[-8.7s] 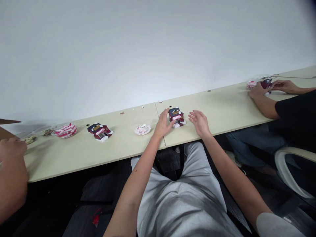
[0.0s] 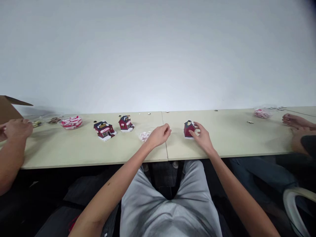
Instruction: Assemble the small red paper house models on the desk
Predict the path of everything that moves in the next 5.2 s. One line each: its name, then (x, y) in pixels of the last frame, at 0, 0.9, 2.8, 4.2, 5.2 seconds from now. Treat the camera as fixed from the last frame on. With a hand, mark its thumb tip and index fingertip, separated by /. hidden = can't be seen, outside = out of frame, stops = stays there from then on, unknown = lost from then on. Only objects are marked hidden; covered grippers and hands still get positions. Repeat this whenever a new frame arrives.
small red paper house model: (190, 130) (180, 131) (181, 131) (179, 134) (180, 135)
small red and white window piece: hidden hidden hidden (155, 143) (172, 138)
left hand: (170, 130)/(170, 132) (175, 134)/(175, 135) (173, 133)/(174, 132) (157, 142)/(157, 142) (175, 136)/(173, 136)
right hand: (190, 130)/(194, 123) (184, 140)/(185, 127) unknown

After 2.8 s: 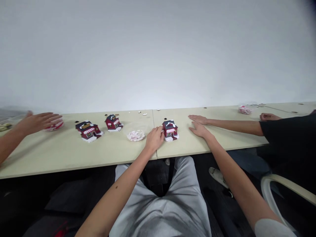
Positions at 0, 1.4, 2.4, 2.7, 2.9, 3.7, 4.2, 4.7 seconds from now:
small red and white window piece: hidden (143, 144) (161, 137) stops
left hand: (162, 133)/(164, 131) (145, 142)/(146, 143) (163, 136)/(162, 136) stops

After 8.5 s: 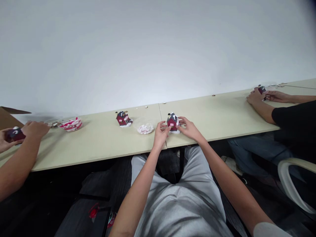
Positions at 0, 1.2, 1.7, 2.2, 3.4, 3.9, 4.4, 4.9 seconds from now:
small red paper house model: (173, 122) (171, 125) (171, 126) (168, 128) (92, 132) stops
small red paper house model: (261, 90) (261, 90) (261, 90) (261, 90) (184, 118) (180, 122) stops
left hand: (171, 126)/(166, 122) (172, 127)/(167, 120) (174, 129)/(167, 119) (174, 133)/(164, 123) (105, 120)/(101, 117) (146, 129)/(147, 128) (147, 129)/(149, 128) (158, 116)/(157, 119)
right hand: (176, 126)/(177, 119) (176, 128)/(174, 122) (177, 129)/(174, 123) (181, 125)/(176, 120) (187, 119)/(193, 110) (177, 125)/(182, 113) stops

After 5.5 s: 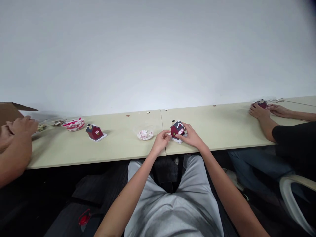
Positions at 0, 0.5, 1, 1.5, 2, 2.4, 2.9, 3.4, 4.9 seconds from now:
left hand: (173, 135)/(171, 134) (172, 136)/(169, 135) (173, 135)/(169, 134) (174, 135)/(168, 138) (172, 134)/(167, 133) (171, 134)/(169, 131) (172, 134)/(170, 131) (172, 134)/(170, 131) (177, 141)/(171, 136)
right hand: (177, 136)/(180, 123) (176, 138)/(179, 125) (176, 138)/(177, 126) (176, 138)/(177, 127) (177, 137)/(180, 128) (177, 137)/(179, 132) (177, 137)/(180, 133) (178, 136)/(180, 133) (178, 133)/(175, 127)

